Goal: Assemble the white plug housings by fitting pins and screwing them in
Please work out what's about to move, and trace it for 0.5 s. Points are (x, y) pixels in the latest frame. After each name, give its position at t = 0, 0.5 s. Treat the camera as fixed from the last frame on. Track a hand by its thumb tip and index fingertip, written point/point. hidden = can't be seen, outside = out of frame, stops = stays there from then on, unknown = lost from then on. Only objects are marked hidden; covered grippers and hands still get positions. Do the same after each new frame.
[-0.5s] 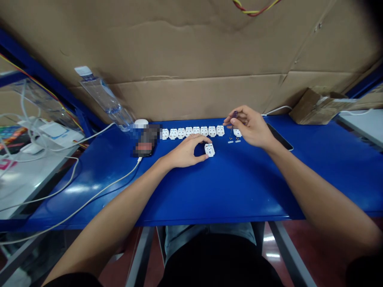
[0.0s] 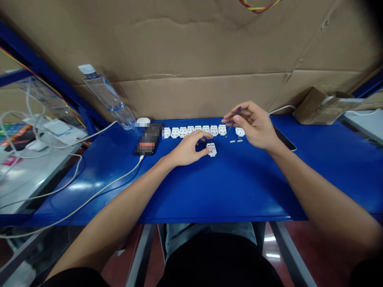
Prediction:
small screwdriver: (233, 121) (226, 125)
right hand: (233, 117)/(234, 113) (228, 123)/(229, 120)

